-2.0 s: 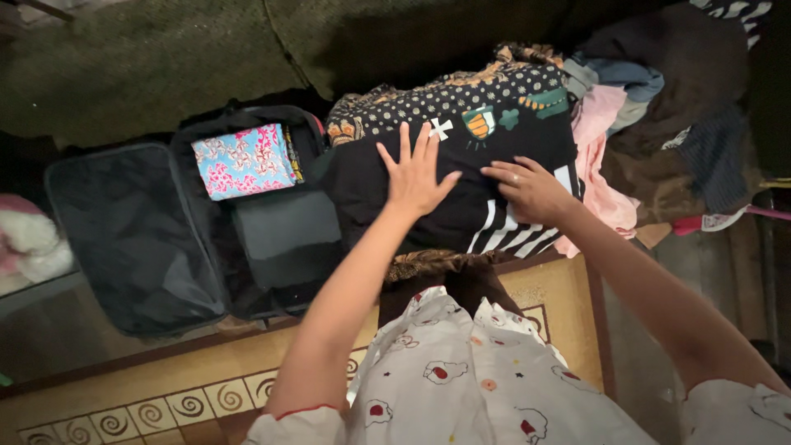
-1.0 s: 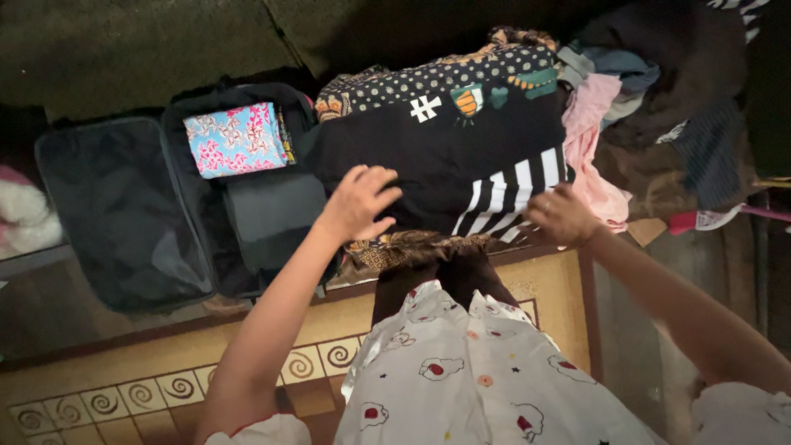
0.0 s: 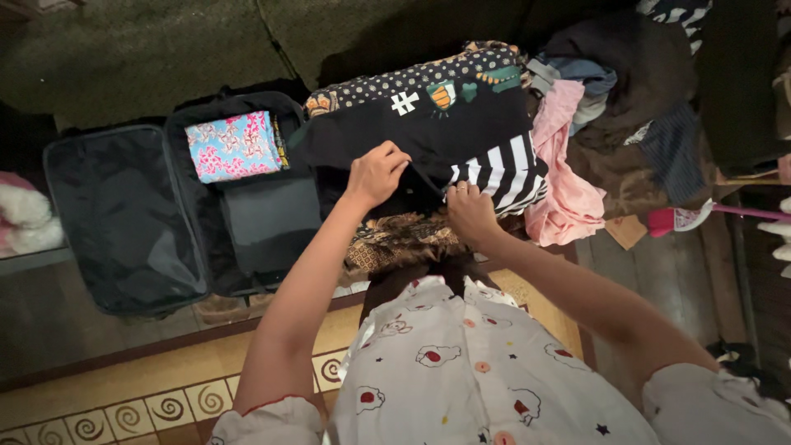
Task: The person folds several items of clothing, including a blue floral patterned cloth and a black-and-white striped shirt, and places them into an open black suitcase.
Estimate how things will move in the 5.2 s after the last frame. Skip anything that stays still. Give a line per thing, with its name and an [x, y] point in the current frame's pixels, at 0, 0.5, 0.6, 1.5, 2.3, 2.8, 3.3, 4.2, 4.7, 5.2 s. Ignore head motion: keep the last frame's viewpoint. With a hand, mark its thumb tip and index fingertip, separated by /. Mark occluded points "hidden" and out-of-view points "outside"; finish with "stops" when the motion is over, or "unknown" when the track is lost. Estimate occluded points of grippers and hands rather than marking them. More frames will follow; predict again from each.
black shirt with white-striped sleeve: [423, 151] [417, 152] [418, 154] [424, 160] [409, 167] [406, 170] [405, 173] [412, 139] [419, 135] [418, 130]
left hand: [406, 161]/[407, 162] [405, 139]/[406, 138] [404, 131]/[405, 131] [396, 125]/[392, 130] [478, 154]/[453, 107] [478, 156]/[451, 107] [481, 157]/[454, 110] [343, 138]/[336, 130] [332, 128]/[327, 122] [384, 129]/[379, 113]
right hand: [447, 209]/[458, 199] [529, 175]/[523, 169] [537, 160]/[526, 159] [585, 97]/[592, 87] [530, 126]/[517, 138] [534, 126]/[535, 127] [513, 103]/[490, 116] [438, 160]/[453, 157] [439, 193]/[430, 171] [410, 161]/[399, 136]

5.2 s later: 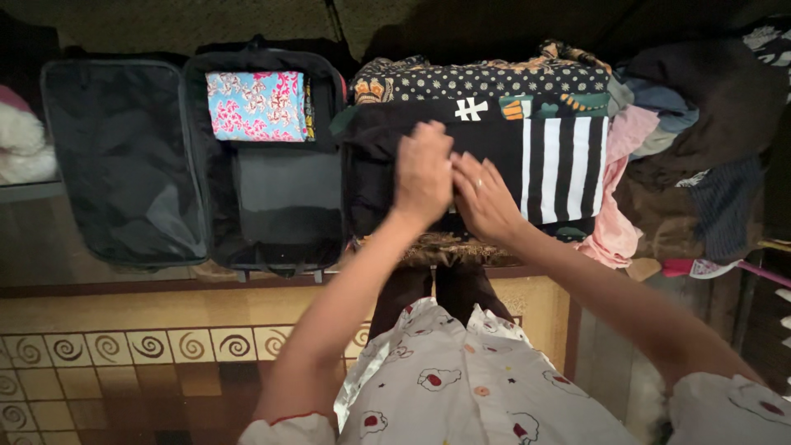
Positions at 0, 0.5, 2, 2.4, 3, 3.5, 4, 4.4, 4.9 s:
left hand: [439, 157]/[438, 138] [456, 175]/[421, 115] [352, 165]/[349, 154] [347, 143]/[347, 143] [362, 132]/[359, 143] [351, 142]/[348, 136] [414, 155]/[387, 118] [351, 136]/[326, 139] [426, 157]/[410, 120]
right hand: [457, 196]/[452, 168] [543, 208]/[560, 163] [484, 177]/[488, 132] stops

